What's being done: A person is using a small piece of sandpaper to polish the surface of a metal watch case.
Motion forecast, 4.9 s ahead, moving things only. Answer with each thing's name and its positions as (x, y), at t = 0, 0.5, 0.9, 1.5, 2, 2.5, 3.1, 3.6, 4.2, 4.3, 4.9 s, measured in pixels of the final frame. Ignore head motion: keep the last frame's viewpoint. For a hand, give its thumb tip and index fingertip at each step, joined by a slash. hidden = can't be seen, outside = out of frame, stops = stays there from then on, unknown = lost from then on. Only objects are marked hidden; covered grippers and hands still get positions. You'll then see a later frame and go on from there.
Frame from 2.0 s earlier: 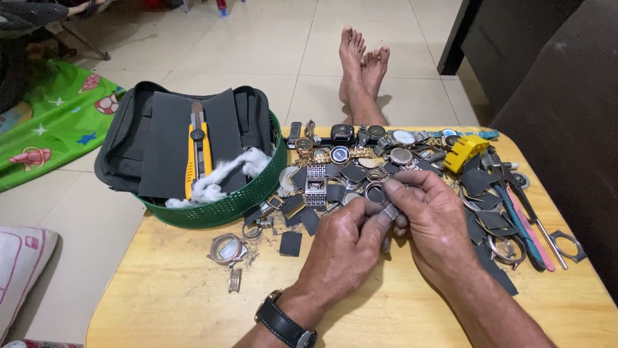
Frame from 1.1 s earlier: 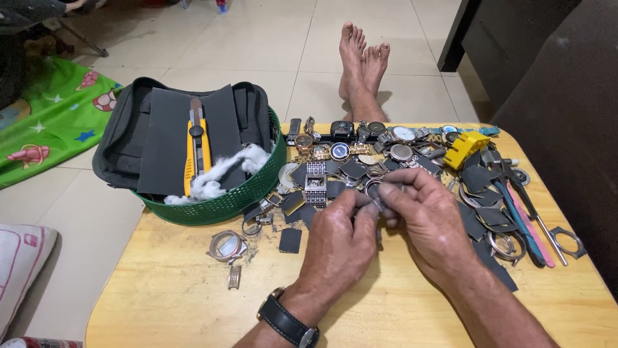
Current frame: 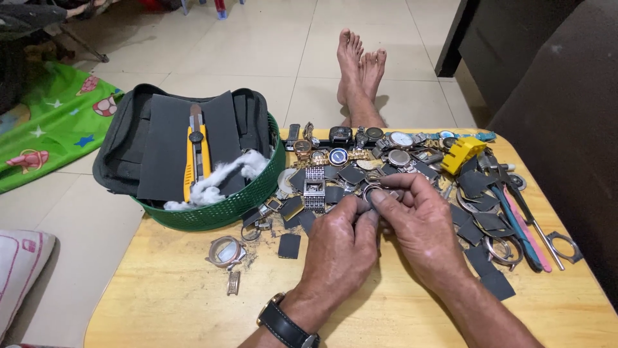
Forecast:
silver watch case with metal band: (373, 196) (371, 197) (372, 197) (367, 199) (366, 200) (370, 201) (367, 196) (372, 202) (372, 204) (366, 204) (351, 195)
left hand: (373, 217)/(375, 224) (375, 220)/(380, 225) (373, 216)/(378, 222) (363, 209)/(368, 214) (367, 211)/(378, 211) (368, 211)/(380, 216) (362, 207)/(375, 205) (369, 211)/(380, 214) (377, 223)/(378, 225) (368, 224)/(377, 221) (365, 203)/(361, 205)
right hand: (380, 202)/(381, 183) (379, 201)/(375, 188) (377, 200)/(385, 187) (373, 206)/(366, 179) (372, 207)/(372, 192) (381, 195)/(383, 177) (374, 201)/(373, 176) (381, 192)/(386, 172) (381, 194)/(380, 177) (370, 206)/(373, 176) (389, 197)/(382, 183)

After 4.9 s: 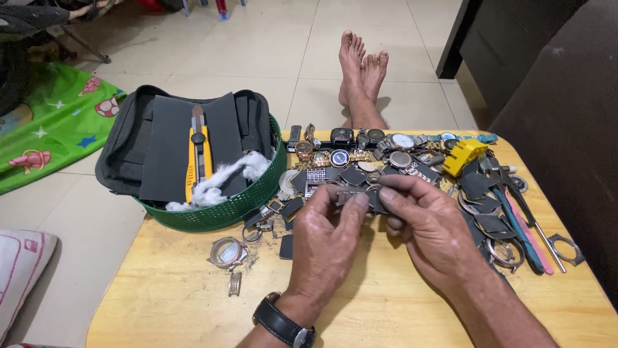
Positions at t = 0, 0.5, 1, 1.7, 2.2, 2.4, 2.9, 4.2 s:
silver watch case with metal band: (351, 196) (347, 191) (366, 222) (377, 211) (380, 208) (370, 200) (371, 203) (375, 206)
small dark sandpaper piece: (377, 199) (367, 205) (368, 197) (380, 193) (386, 188) (376, 197) (380, 195) (383, 193)
left hand: (365, 204)/(361, 206) (355, 199)/(358, 203) (358, 202)/(359, 229) (378, 224)/(370, 183) (383, 227)/(388, 223) (373, 227)/(377, 225) stops
right hand: (390, 199)/(382, 184) (374, 212)/(369, 195) (374, 204)/(373, 190) (389, 192)/(393, 181) (386, 196)/(393, 173) (373, 203)/(376, 196) (377, 196)/(381, 184) (386, 191)/(385, 177)

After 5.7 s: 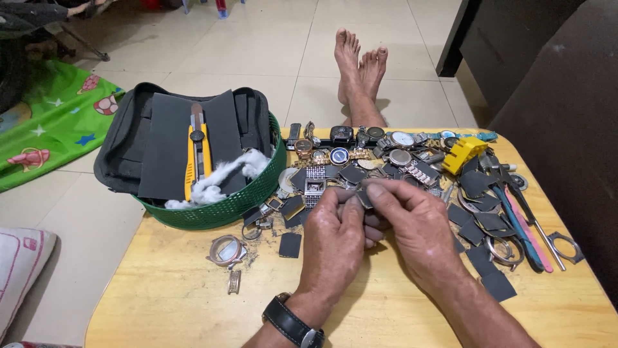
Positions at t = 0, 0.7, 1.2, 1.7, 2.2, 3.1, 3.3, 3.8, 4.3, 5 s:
silver watch case with metal band: (353, 198) (363, 206) (365, 208) (370, 204) (367, 196) (375, 198) (374, 198) (370, 196) (354, 193) (370, 199)
small dark sandpaper piece: (365, 195) (370, 199) (369, 200) (379, 195) (376, 198) (384, 186) (384, 187) (379, 186) (362, 198) (377, 186)
left hand: (363, 205)/(367, 200) (363, 207)/(373, 198) (359, 208)/(370, 195) (375, 212)/(377, 207) (367, 206)/(379, 206) (376, 208)/(383, 222) (374, 208)/(383, 215) (366, 203)/(375, 212) (350, 198)/(366, 194) (363, 205)/(372, 189)
right hand: (376, 198)/(367, 186) (379, 195)/(375, 182) (376, 196)/(389, 172) (387, 190)/(385, 179) (381, 198)/(371, 180) (388, 186)/(394, 176) (387, 190)/(397, 170) (382, 184)/(374, 185) (362, 194)/(362, 184) (378, 185)/(375, 172)

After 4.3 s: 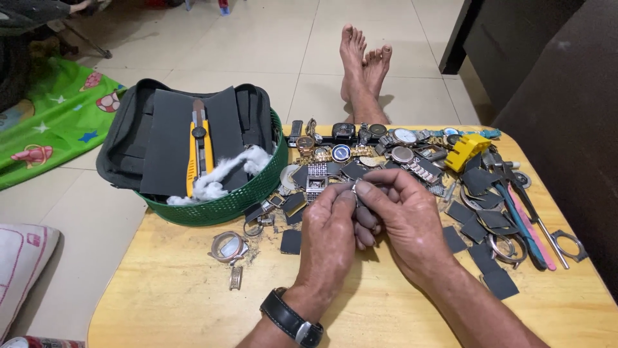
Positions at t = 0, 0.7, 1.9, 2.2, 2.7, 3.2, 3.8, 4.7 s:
silver watch case with metal band: (355, 189) (371, 196) (363, 202) (351, 196) (347, 187) (360, 209) (356, 204) (362, 208)
small dark sandpaper piece: (363, 194) (378, 183) (371, 194) (366, 198) (367, 205) (366, 203) (365, 209) (367, 199)
left hand: (352, 195)/(368, 191) (365, 202)/(374, 186) (371, 212)/(375, 208) (365, 205)/(368, 198) (357, 192)/(359, 203) (353, 196)/(358, 176) (348, 195)/(348, 177) (356, 203)/(355, 176)
right hand: (363, 190)/(364, 181) (379, 182)/(377, 169) (374, 187)/(373, 182) (367, 189)/(367, 190) (371, 193)/(373, 173) (366, 198)/(362, 187) (370, 199)/(367, 195) (369, 195)/(365, 191)

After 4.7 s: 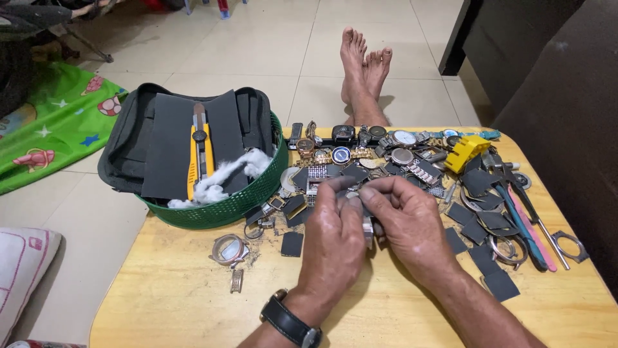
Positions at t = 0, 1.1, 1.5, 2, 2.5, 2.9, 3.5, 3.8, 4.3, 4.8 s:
silver watch case with metal band: (361, 211) (355, 207) (363, 209) (356, 201) (374, 210) (374, 203) (374, 211) (357, 198) (376, 202) (363, 201)
small dark sandpaper piece: (366, 202) (360, 210) (368, 201) (362, 200) (373, 191) (379, 193) (373, 196) (371, 192) (382, 191) (379, 191)
left hand: (355, 205)/(354, 179) (346, 198)/(343, 181) (356, 198)/(355, 178) (349, 197)/(346, 172) (369, 207)/(360, 176) (370, 210)/(370, 188) (368, 221)/(366, 183) (368, 219)/(359, 174) (381, 220)/(365, 181) (371, 215)/(371, 209)
right hand: (368, 197)/(364, 193) (361, 206)/(355, 206) (367, 200)/(362, 193) (361, 200)/(362, 191) (375, 193)/(382, 183) (378, 193)/(382, 172) (376, 193)/(377, 180) (369, 200)/(370, 181) (386, 186)/(389, 171) (371, 196)/(377, 180)

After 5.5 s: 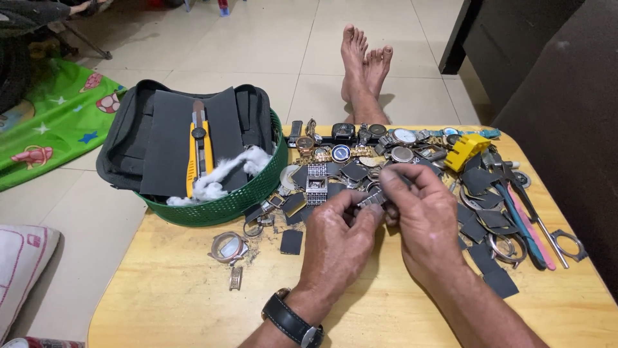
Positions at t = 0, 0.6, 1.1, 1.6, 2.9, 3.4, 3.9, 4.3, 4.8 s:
silver watch case with metal band: (369, 199) (363, 202) (359, 215) (372, 223) (363, 216) (366, 197) (370, 211) stops
small dark sandpaper piece: (382, 189) (374, 193) (360, 201) (372, 197) (366, 199) (376, 204) (373, 199) (369, 202) (369, 201)
left hand: (375, 213)/(375, 204) (372, 213)/(373, 217) (348, 188)/(356, 195) (363, 197)/(373, 199) (358, 193)/(370, 196) (358, 194)/(361, 198) stops
right hand: (384, 181)/(387, 170) (374, 193)/(373, 182) (362, 200)/(362, 193) (375, 191)/(371, 182) (369, 193)/(372, 177) (381, 188)/(387, 177) (373, 191)/(376, 186) (370, 198)/(368, 184) (369, 199)/(365, 187)

